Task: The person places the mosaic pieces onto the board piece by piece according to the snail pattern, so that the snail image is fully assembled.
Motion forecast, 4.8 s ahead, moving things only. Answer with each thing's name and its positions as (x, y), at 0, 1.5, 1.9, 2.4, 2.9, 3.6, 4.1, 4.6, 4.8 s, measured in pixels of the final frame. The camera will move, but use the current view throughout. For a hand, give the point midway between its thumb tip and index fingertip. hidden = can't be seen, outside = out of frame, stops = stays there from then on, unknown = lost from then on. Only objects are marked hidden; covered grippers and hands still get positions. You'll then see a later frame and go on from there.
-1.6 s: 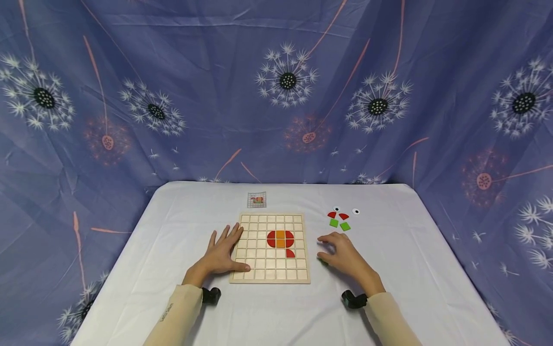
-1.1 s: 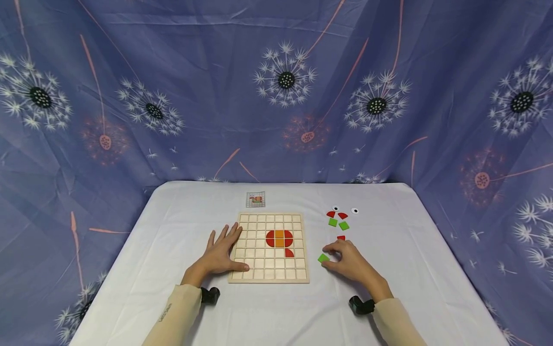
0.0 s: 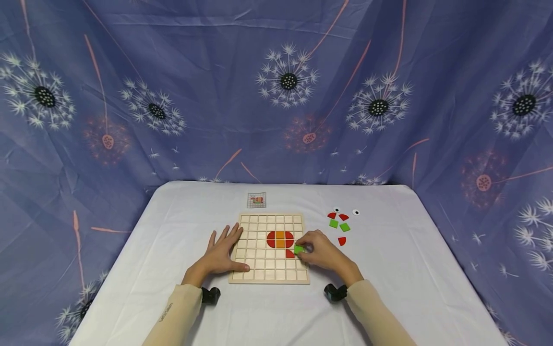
green square tile: (299, 250) (280, 253) stops
green square tile: (334, 224) (334, 224) (334, 224) (334, 224) (333, 224) (321, 228) (308, 234) (293, 241) (286, 245)
right hand: (297, 253) (280, 256) (304, 242) (332, 224) (337, 224) (324, 230) (310, 236) (292, 244) (285, 247)

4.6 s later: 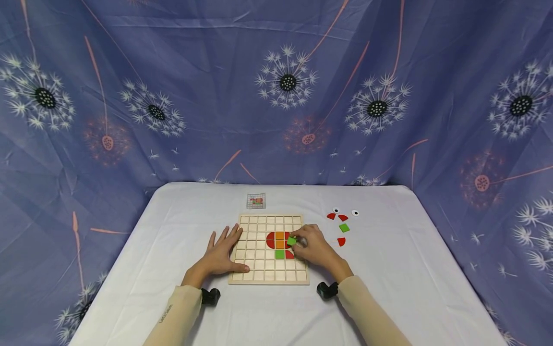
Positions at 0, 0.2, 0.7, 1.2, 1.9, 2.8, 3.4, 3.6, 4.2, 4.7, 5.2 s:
green square tile: (292, 241) (285, 245) (273, 253) stops
red quarter-circle tile: (341, 241) (341, 241) (341, 241) (341, 241) (341, 241) (341, 241) (340, 244) (340, 244) (323, 244) (294, 244) (271, 249)
right hand: (291, 244) (285, 248) (273, 255) (269, 256) (270, 255) (326, 240) (342, 246) (344, 247) (325, 248) (295, 249) (272, 253)

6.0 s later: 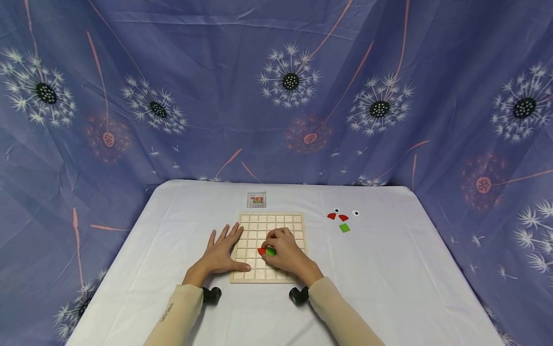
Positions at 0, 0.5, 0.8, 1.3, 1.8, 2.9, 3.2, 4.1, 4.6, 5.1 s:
green square tile: (345, 228) (345, 228) (345, 228) (345, 228) (345, 228) (345, 228) (345, 228) (328, 228) (312, 227) (292, 230)
right hand: (261, 255) (261, 256) (260, 256) (273, 245) (305, 233) (346, 225) (346, 229) (328, 228) (313, 229) (292, 231)

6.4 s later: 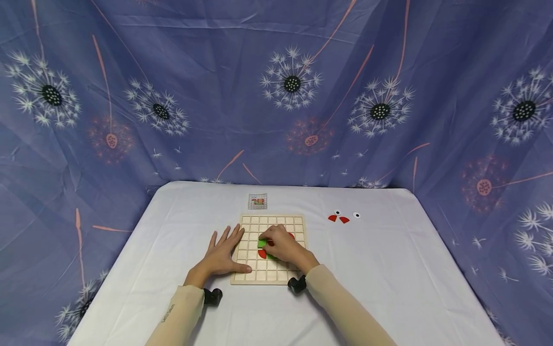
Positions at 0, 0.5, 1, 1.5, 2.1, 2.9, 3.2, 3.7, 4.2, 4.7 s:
red quarter-circle tile: (333, 218) (333, 218) (333, 218) (333, 218) (333, 218) (335, 222) (328, 221) (311, 219) (299, 221) (283, 226)
right hand: (261, 245) (260, 247) (265, 241) (295, 226) (324, 220) (335, 225) (327, 224) (309, 222) (297, 224) (280, 230)

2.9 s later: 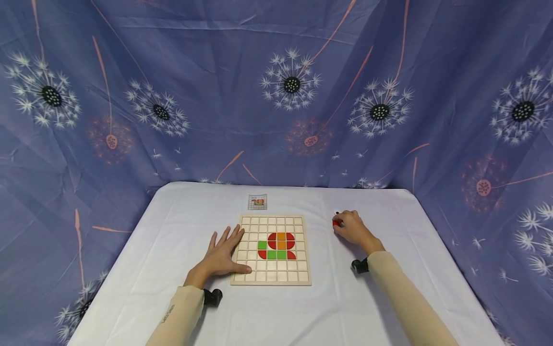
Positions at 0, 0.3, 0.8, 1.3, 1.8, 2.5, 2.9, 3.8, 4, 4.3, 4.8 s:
red quarter-circle tile: (335, 222) (328, 222) (310, 220) (299, 222) (282, 227) (263, 233) stops
right hand: (335, 226) (326, 225) (309, 222) (297, 225) (280, 231) (259, 237) (257, 238) (258, 237) (264, 233) (289, 225) (324, 222)

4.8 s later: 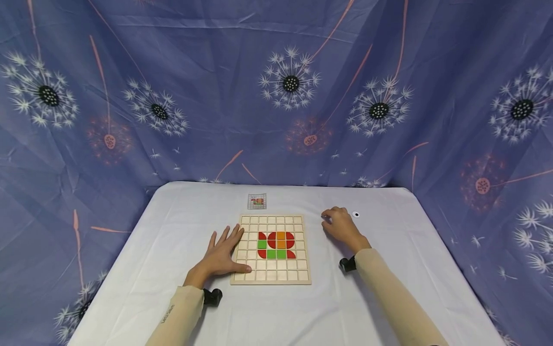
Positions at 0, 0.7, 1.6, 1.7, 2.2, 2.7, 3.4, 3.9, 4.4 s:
red quarter-circle tile: (344, 219) (344, 219) (342, 225) (342, 223) (340, 223) (325, 219) (282, 220) (265, 223) (253, 230)
right hand: (323, 221) (339, 220) (342, 224) (343, 224) (341, 226) (323, 223) (280, 223) (263, 227) (249, 232)

